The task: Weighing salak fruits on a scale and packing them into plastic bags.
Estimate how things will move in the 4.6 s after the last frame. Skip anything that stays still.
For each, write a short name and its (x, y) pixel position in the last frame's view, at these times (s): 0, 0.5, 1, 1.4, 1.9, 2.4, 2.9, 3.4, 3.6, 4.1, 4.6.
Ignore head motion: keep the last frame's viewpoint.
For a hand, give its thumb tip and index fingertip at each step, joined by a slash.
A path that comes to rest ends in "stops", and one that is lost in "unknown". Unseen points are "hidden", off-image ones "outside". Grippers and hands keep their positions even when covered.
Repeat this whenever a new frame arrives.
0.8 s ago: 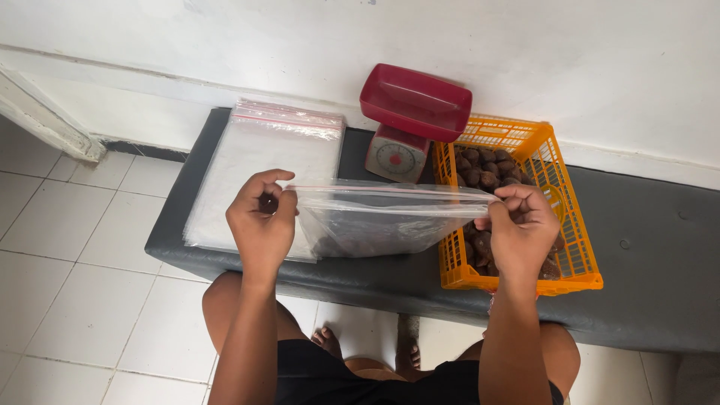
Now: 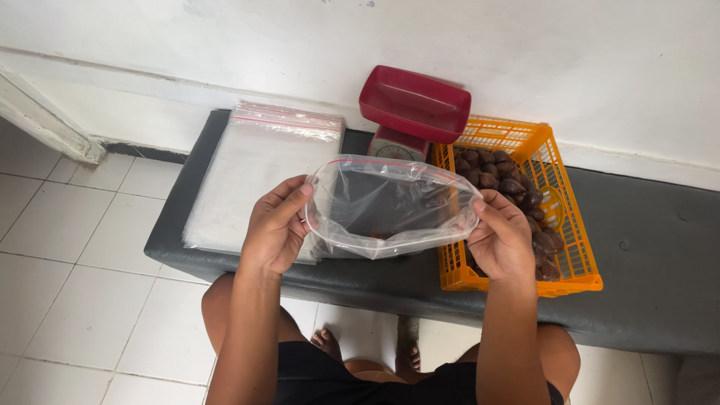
clear zip bag with salak fruits: (388, 214) (387, 221) (386, 216) (387, 215) (394, 218) (385, 219) (383, 219) (384, 208) (382, 182) (303, 132) (310, 240)
left hand: (309, 187)/(314, 181) (298, 184)/(298, 176) (269, 177)/(262, 198) (291, 183)/(308, 162) (303, 192)/(312, 184) (297, 180)/(295, 179) (287, 178)/(281, 175) (282, 156)/(276, 153) (281, 122)/(276, 114) (182, 96)/(174, 101) (278, 233)/(275, 214)
right hand: (478, 204)/(474, 199) (507, 199)/(507, 186) (516, 196)/(515, 195) (506, 202)/(502, 194) (518, 194)/(510, 196) (513, 220)/(490, 215) (513, 214)/(522, 219) (514, 179)/(505, 158) (509, 138)/(503, 129) (425, 100)/(418, 99) (351, 240)/(346, 210)

